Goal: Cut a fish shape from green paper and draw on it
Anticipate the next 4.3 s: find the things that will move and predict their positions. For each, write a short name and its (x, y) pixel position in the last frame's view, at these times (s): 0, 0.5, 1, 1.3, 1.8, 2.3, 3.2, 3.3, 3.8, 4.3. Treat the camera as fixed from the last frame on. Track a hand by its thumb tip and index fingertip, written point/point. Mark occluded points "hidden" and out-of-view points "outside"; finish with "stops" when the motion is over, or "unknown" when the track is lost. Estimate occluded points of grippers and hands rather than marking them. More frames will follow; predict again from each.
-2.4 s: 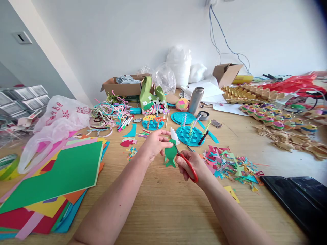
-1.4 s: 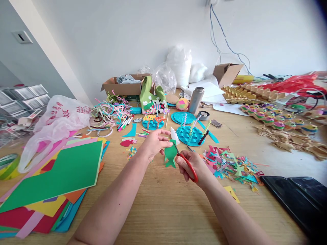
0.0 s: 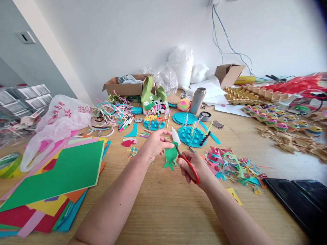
green paper fish cutout: (171, 154) (170, 154) (171, 156) (170, 156) (171, 155) (170, 156) (169, 150) (169, 150) (171, 158) (182, 143)
red-handled scissors: (184, 160) (184, 159) (185, 160) (185, 160) (185, 159) (185, 160) (187, 158) (187, 158) (193, 156) (210, 152)
left hand: (174, 146)/(173, 135) (174, 146)/(172, 134) (175, 146)/(173, 135) (176, 146)/(173, 135) (177, 145)/(173, 134) (177, 146)/(173, 135) (176, 147)/(173, 134) (176, 147)/(173, 134) (178, 158)/(180, 142) (189, 149)/(186, 144)
right hand: (173, 162)/(182, 166) (173, 162)/(182, 166) (173, 162)/(182, 166) (173, 162)/(182, 166) (173, 162)/(183, 165) (173, 161)/(183, 165) (175, 158)/(183, 163) (175, 158)/(184, 164) (177, 153)/(185, 153) (195, 145)/(199, 145)

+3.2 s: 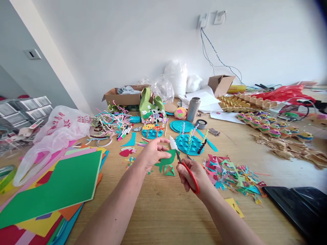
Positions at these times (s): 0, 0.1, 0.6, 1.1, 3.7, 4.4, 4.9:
green paper fish cutout: (167, 159) (166, 159) (169, 168) (179, 152) (185, 146) (176, 137) (175, 137)
red-handled scissors: (184, 167) (184, 167) (190, 165) (206, 161) (205, 162) (201, 161) (190, 166)
left hand: (173, 156)/(170, 143) (173, 156)/(170, 142) (175, 167)/(178, 151) (186, 159)/(183, 153) (149, 125)/(156, 123) (187, 143)/(183, 141) (185, 141)/(179, 141)
right hand: (173, 168)/(181, 173) (172, 167)/(182, 173) (174, 163)/(182, 162) (192, 154)/(195, 154) (192, 154)/(195, 155) (188, 153)/(194, 157) (177, 158)/(182, 165)

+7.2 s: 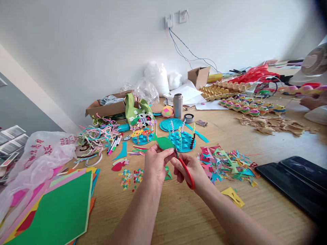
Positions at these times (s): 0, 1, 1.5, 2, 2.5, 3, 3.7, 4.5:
green paper fish cutout: (165, 143) (164, 143) (165, 143) (165, 143) (165, 143) (165, 142) (158, 155) (161, 159)
red-handled scissors: (182, 164) (182, 164) (182, 164) (183, 164) (182, 163) (182, 164) (177, 174) (177, 173)
left hand: (176, 149)/(169, 146) (175, 150)/(169, 145) (175, 150)/(169, 145) (175, 150)/(169, 145) (175, 149)/(169, 145) (174, 147)/(166, 142) (158, 156)/(170, 145) (161, 156)/(167, 146)
right hand: (168, 160)/(177, 167) (168, 160)/(177, 166) (168, 160)/(176, 166) (168, 161)/(178, 166) (168, 161)/(178, 166) (168, 162)/(179, 166) (162, 175)/(175, 173) (162, 175)/(176, 173)

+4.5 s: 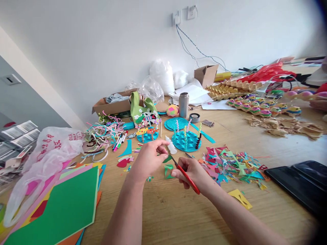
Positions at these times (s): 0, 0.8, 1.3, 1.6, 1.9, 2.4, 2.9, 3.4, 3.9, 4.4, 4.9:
green paper fish cutout: (167, 157) (169, 166) (170, 165) stops
left hand: (167, 155)/(173, 145) (176, 156)/(176, 143) (175, 156)/(176, 144) (176, 156)/(176, 144) stops
right hand: (167, 173)/(181, 172) (181, 163)/(183, 179) (180, 159)/(177, 173) (180, 158)/(177, 173) (180, 158)/(178, 173) (180, 158)/(179, 175) (180, 157)/(178, 174) (179, 156)/(177, 174) (180, 156)/(176, 173) (178, 157)/(178, 171) (177, 159)/(178, 171)

